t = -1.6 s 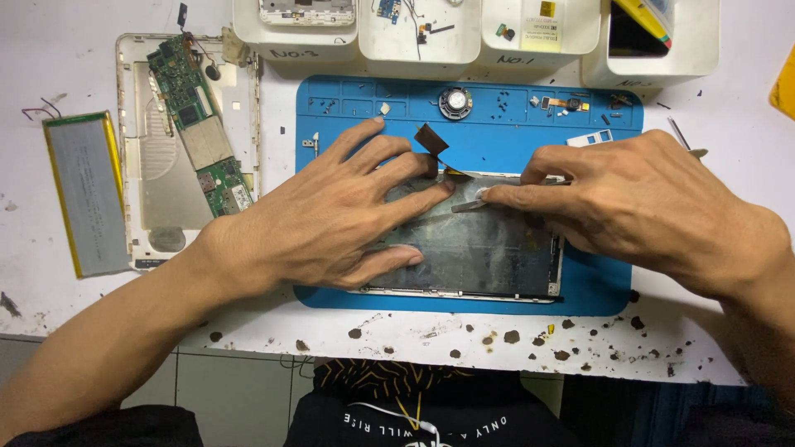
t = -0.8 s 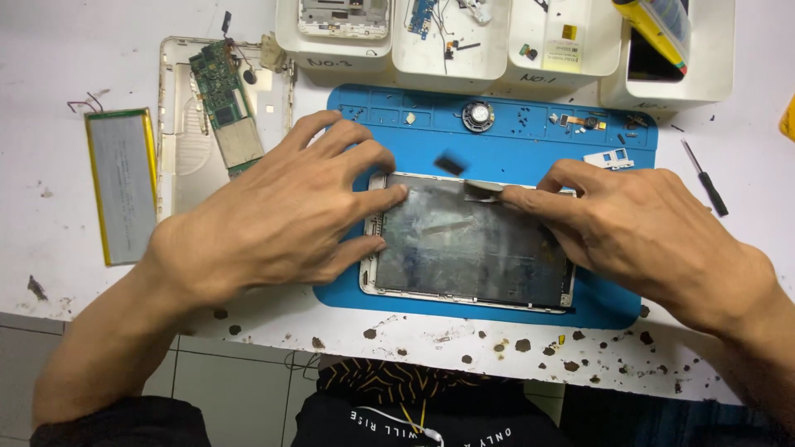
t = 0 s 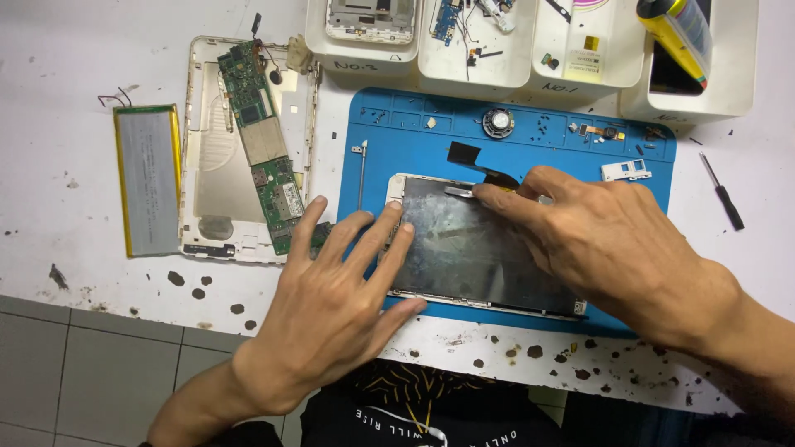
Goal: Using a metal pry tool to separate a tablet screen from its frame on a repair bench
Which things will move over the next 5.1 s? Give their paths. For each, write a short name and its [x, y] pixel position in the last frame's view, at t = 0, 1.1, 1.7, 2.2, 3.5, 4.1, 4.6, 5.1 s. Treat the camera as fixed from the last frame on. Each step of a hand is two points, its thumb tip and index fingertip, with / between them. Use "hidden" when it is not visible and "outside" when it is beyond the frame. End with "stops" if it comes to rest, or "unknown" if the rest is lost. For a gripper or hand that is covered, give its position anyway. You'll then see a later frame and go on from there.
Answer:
double-ended metal pry tool: [465, 192] [434, 182] [439, 185] [436, 184] [443, 186] [442, 187] [447, 184] [493, 199]
left hand: [431, 302]/[406, 228] [435, 301]/[408, 226] [434, 299]/[406, 227] [433, 299]/[407, 226] [434, 301]/[407, 227] [432, 302]/[408, 228] [434, 302]/[409, 227] [413, 268]/[411, 215]
right hand: [530, 228]/[484, 185] [497, 212]/[454, 173] [504, 218]/[458, 176] [505, 217]/[455, 172] [491, 232]/[461, 179] [489, 223]/[459, 173] [491, 229]/[462, 171] [541, 215]/[509, 197]

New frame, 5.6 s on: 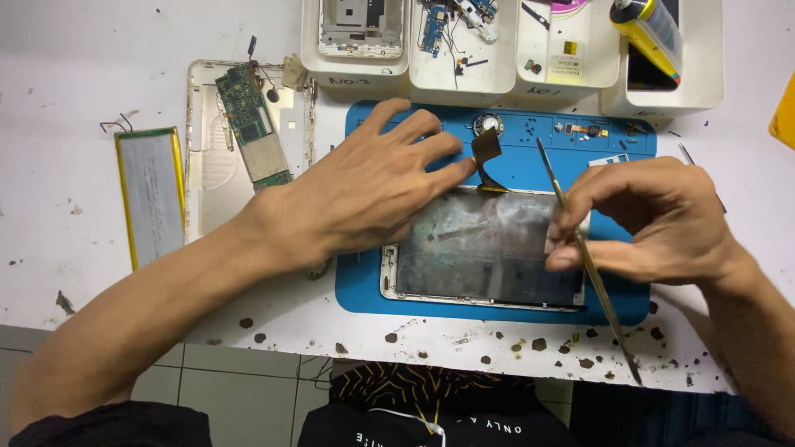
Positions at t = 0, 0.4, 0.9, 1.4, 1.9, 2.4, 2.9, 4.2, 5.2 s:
double-ended metal pry tool: [586, 258] [565, 207] [564, 181] [556, 191] [555, 193] [558, 192] [557, 194] [533, 207] [559, 189]
left hand: [431, 191]/[469, 158] [410, 181]/[418, 156] [392, 230]/[390, 178] [394, 228]/[391, 178] [392, 230]/[389, 180] [392, 230]/[390, 178] [392, 230]/[392, 179] [395, 231]/[385, 183] [394, 231]/[394, 179]
right hand: [559, 274]/[560, 230] [496, 211]/[465, 198] [493, 183]/[481, 176] [488, 189]/[474, 181] [487, 189]/[473, 181] [489, 189]/[477, 182] [490, 191]/[476, 182] [467, 203]/[456, 190] [492, 185]/[476, 178]

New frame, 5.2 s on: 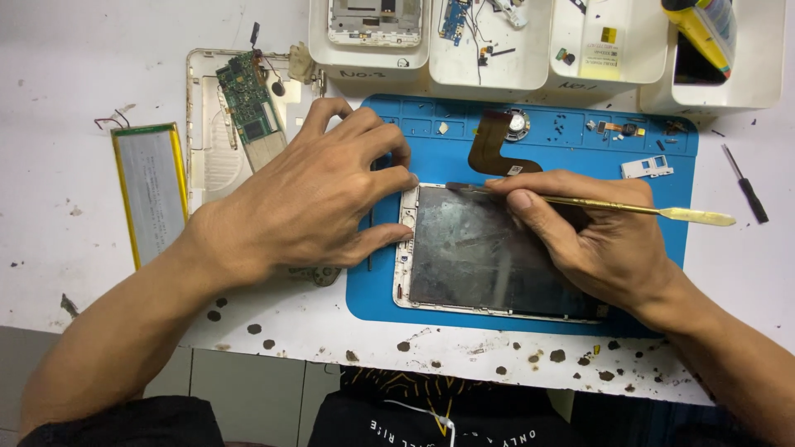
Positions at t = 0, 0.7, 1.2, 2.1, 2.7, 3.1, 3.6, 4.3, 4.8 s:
double-ended metal pry tool: [590, 204] [596, 202] [597, 202] [557, 224] [562, 231] [703, 322] [757, 256] [776, 270] [776, 270]
left hand: [407, 239]/[407, 184] [405, 239]/[405, 185] [406, 239]/[406, 184] [407, 241]/[401, 187] [407, 240]/[405, 185] [417, 307]/[433, 206] [416, 300]/[417, 298] [450, 324]/[455, 301] [452, 319]/[457, 304]
right hand: [515, 196]/[498, 187] [516, 196]/[499, 192] [515, 194]/[500, 188] [481, 220]/[469, 201] [483, 226]/[470, 210] [743, 265]/[692, 284] [755, 265]/[769, 248] [611, 318]/[628, 306] [594, 318]/[606, 321]

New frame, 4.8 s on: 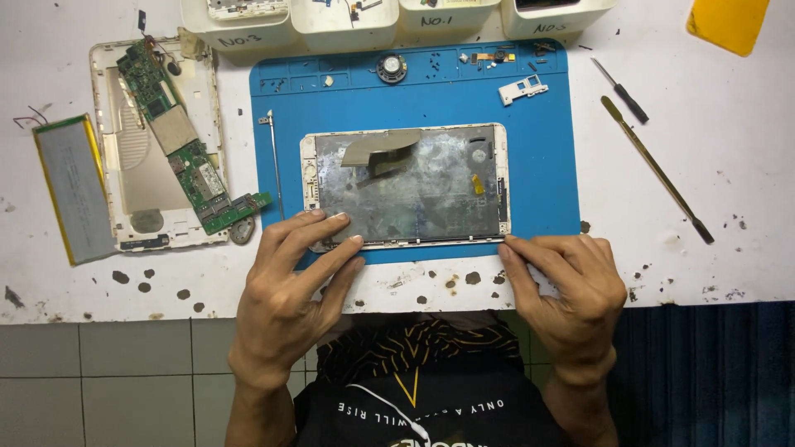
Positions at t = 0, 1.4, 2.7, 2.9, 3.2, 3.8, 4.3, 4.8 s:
small black-handled screwdriver: [620, 91] [620, 91] [620, 91] [620, 91] [620, 91] [620, 91] [608, 99] [605, 141]
left hand: [361, 258]/[359, 241] [363, 259]/[365, 231] [440, 266]/[426, 224] [432, 267]/[424, 222] [411, 233]/[418, 204] [386, 226]/[388, 180] [347, 234]/[344, 204] [344, 259]/[342, 238]
right hand: [502, 242]/[511, 242] [489, 247]/[498, 221] [445, 265]/[469, 219] [451, 249]/[465, 205] [433, 234]/[444, 176] [437, 230]/[435, 148] [629, 110]/[626, 89] [595, 171]/[592, 140]

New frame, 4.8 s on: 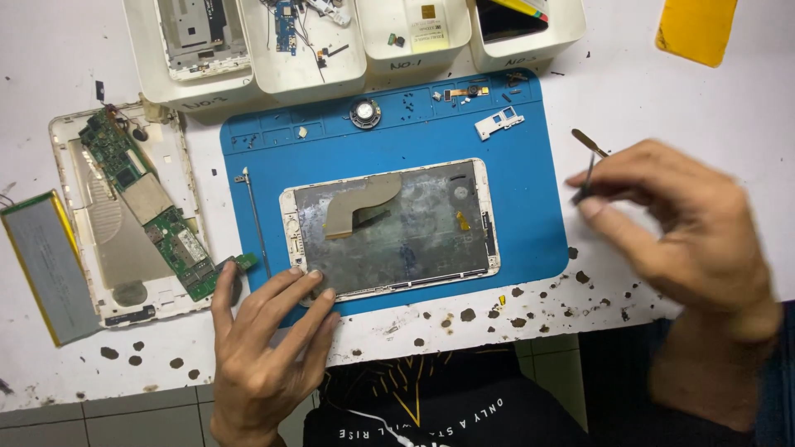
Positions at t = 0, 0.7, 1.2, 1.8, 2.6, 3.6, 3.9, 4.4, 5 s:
small black-handled screwdriver: [586, 181] [507, 225] [505, 231] [509, 242] [515, 260] [512, 271] [523, 275] [512, 277] [485, 273]
left hand: [338, 316]/[334, 297] [340, 312]/[336, 295] [342, 312]/[337, 296] [332, 307]/[330, 296] [326, 302]/[327, 295] stops
right hand: [580, 212]/[573, 181] [500, 230]/[502, 221] [495, 234]/[498, 229] [500, 245]/[502, 238] [504, 261]/[505, 254] [499, 275]/[498, 262] [512, 273]/[512, 265] [500, 276]/[499, 265] [477, 275]/[472, 265]

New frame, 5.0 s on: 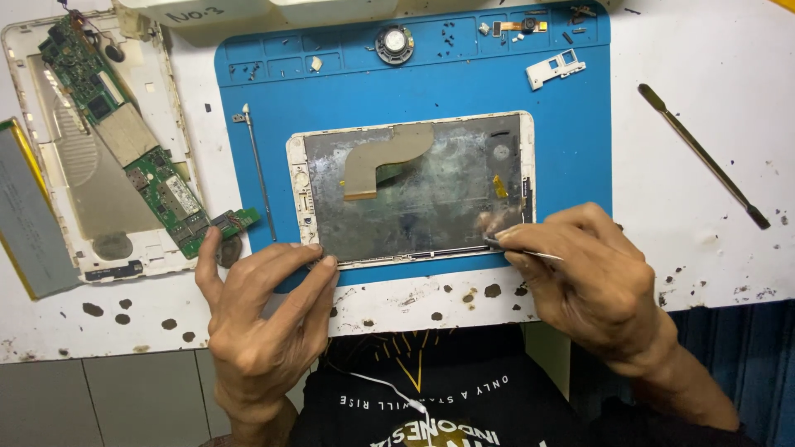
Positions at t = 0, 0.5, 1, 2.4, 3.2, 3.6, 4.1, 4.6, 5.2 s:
small black-handled screwdriver: [525, 251] [518, 260] [526, 252] [586, 263] [567, 245] [562, 227] [563, 212] [566, 206] [572, 189]
right hand: [510, 250]/[505, 238] [501, 258]/[497, 243] [510, 252]/[508, 242] [564, 255]/[571, 247] [544, 241]/[544, 230] [539, 224]/[543, 214] [552, 208]/[565, 202] [558, 205]/[563, 191] [568, 185]/[568, 185]

